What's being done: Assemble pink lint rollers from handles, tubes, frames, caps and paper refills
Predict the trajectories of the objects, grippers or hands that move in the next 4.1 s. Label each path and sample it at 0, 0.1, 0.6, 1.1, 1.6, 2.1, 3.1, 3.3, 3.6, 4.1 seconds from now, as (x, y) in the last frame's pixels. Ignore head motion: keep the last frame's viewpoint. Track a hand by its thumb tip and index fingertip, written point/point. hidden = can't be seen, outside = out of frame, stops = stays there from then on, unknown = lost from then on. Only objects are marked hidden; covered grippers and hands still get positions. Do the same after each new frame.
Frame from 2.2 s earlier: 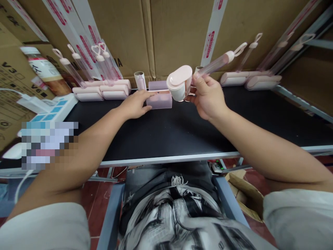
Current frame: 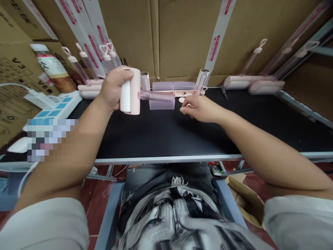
pink roller frame: (136, 92) (144, 98) (159, 115) (156, 124) (159, 124) (173, 120) (207, 121) (206, 114) stops
white paper roll: (126, 94) (134, 100) (155, 114) (156, 117) (159, 116) (150, 102) (151, 99) (153, 96) (161, 101) (163, 101)
clear purple handle tube: (158, 97) (166, 108) (175, 123) (174, 128) (176, 130) (190, 123) (221, 122) (228, 122) stops
pink heart-loop cap: (188, 106) (186, 110) (183, 116) (183, 116) (183, 116) (183, 116) (183, 116) hidden hidden hidden
left hand: (133, 77)/(135, 79) (146, 86)/(144, 83) (172, 111)/(164, 100) (178, 119)/(172, 105) (179, 117)/(174, 107) (159, 86)/(151, 87) (145, 74)/(139, 85) (142, 73)/(137, 84) (153, 77)/(148, 88) (155, 80)/(148, 88)
right hand: (175, 110)/(184, 111) (173, 118)/(183, 117) (176, 98)/(181, 92) (163, 115)/(166, 107) (163, 116)/(168, 107) (175, 105)/(172, 103) (193, 105)/(191, 99) (164, 112)/(161, 97) (172, 104)/(166, 104) (175, 104)/(164, 100)

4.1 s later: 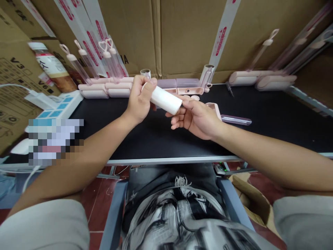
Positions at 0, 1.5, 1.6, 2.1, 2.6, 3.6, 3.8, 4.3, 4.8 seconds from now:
white paper roll: (165, 99) (173, 102) (174, 100) (179, 94) (182, 89) (134, 76) (137, 92) (142, 93) (141, 93)
pink round end cap: hidden (156, 95) (156, 93) (144, 85) (162, 115) stops
pink round end cap: hidden (191, 111) (193, 109) hidden hidden (180, 115) (177, 117) (174, 119) (173, 117)
left hand: (156, 77)/(149, 85) (169, 107)/(152, 90) (167, 101)/(152, 89) (151, 88)/(144, 90) (163, 122)/(159, 117) (160, 77)/(152, 76) (161, 93)/(151, 84) (146, 97)/(139, 82) (156, 96)/(154, 94)
right hand: (178, 103)/(166, 98) (179, 96)/(178, 99) (181, 94)/(179, 98) (189, 86)/(185, 92) (193, 81)/(190, 90) (174, 118)/(174, 117) (175, 119)/(168, 120) (178, 122)/(171, 121) (177, 121)/(172, 123)

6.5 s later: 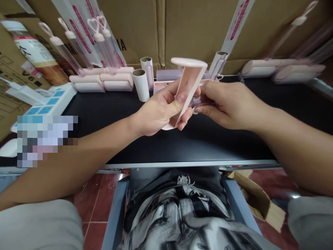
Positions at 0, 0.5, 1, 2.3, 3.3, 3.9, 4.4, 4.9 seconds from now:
pink roller frame: (185, 94) (190, 92) (191, 94) (193, 97) (190, 107) (190, 106) (150, 49) (165, 85)
clear purple handle tube: (204, 101) (213, 97) (212, 99) (213, 100) (208, 107) (212, 102) (236, 64) (213, 90)
left hand: (200, 90)/(200, 95) (211, 88)/(205, 93) (209, 91)/(203, 97) (215, 93)/(206, 100) (205, 108)/(197, 115) (211, 106)/(196, 116) (168, 56)/(165, 54) (165, 90)/(162, 90)
right hand: (196, 110)/(192, 104) (203, 106)/(201, 103) (203, 108)/(201, 106) (203, 107)/(195, 105) (199, 116)/(193, 107) (200, 108)/(193, 103) (230, 77)/(228, 69) (206, 100)/(200, 94)

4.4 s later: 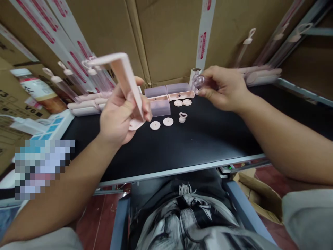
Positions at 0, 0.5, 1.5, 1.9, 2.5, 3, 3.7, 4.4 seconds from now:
pink roller frame: (128, 87) (151, 102) (163, 114) (162, 115) stops
clear purple handle tube: (200, 83) (188, 103) (175, 131) (174, 131) (173, 123) (139, 104) (126, 112) (127, 114)
pink heart-loop cap: (183, 117) (183, 117) (183, 117) (183, 117) (183, 117) (183, 117) (146, 114) (137, 121)
left hand: (140, 92)/(140, 87) (152, 107)/(150, 107) (156, 114)/(158, 112) (152, 129)/(152, 121) (158, 125)/(158, 113) (136, 95)/(129, 96) (132, 105)/(125, 105) (134, 107)/(129, 103)
right hand: (198, 92)/(198, 86) (185, 111)/(181, 106) (176, 139)/(176, 136) (175, 139)/(176, 136) (172, 135)/(169, 128) (179, 107)/(179, 104) (149, 108)/(155, 109) (138, 116)/(142, 115)

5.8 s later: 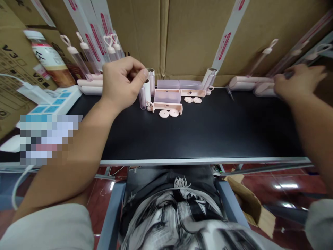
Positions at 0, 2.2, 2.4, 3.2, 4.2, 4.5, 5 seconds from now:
pink roller frame with handle: hidden hidden (253, 64) (209, 86) (193, 134) (191, 138) (191, 138)
white paper roll: hidden hidden (236, 71) (178, 87) (185, 126) (183, 130) (183, 130)
translucent purple roller cover: hidden (194, 100) (195, 101) (207, 99) stops
left hand: (156, 73)/(144, 77) (196, 105)/(197, 93) (196, 105)/(198, 93) (201, 91)/(187, 71) (207, 122)/(190, 116) (207, 126)/(191, 125) (203, 124)/(192, 124)

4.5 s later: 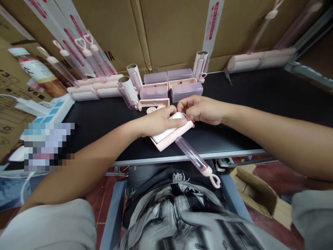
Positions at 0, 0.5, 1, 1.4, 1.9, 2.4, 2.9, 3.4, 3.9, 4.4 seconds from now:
pink roller frame with handle: (175, 135) (176, 136) (179, 134) (186, 133) (186, 129) stops
white paper roll: (169, 127) (169, 127) (162, 120) (152, 102) (160, 92) (164, 94) (166, 98) (156, 88) (149, 83) (186, 80)
pink round end cap: hidden hidden hidden hidden (183, 97) (189, 98) (191, 98) (193, 83) (191, 108) (192, 109)
left hand: (191, 121)/(178, 120) (187, 120)/(179, 120) (171, 111)/(169, 107) (150, 84)/(148, 84) (155, 76)/(141, 83) (164, 87)/(144, 80) (171, 102)/(144, 85) (149, 82)/(136, 75) (139, 71)/(130, 80) (181, 56)/(169, 71)
right hand: (185, 121)/(182, 115) (186, 120)/(183, 115) (182, 117)/(181, 114) (181, 113)/(181, 114) (182, 99)/(170, 93) (180, 94)/(175, 98) (181, 96)/(178, 95) (188, 80)/(192, 81) (192, 115)/(194, 114) (196, 89)/(196, 73)

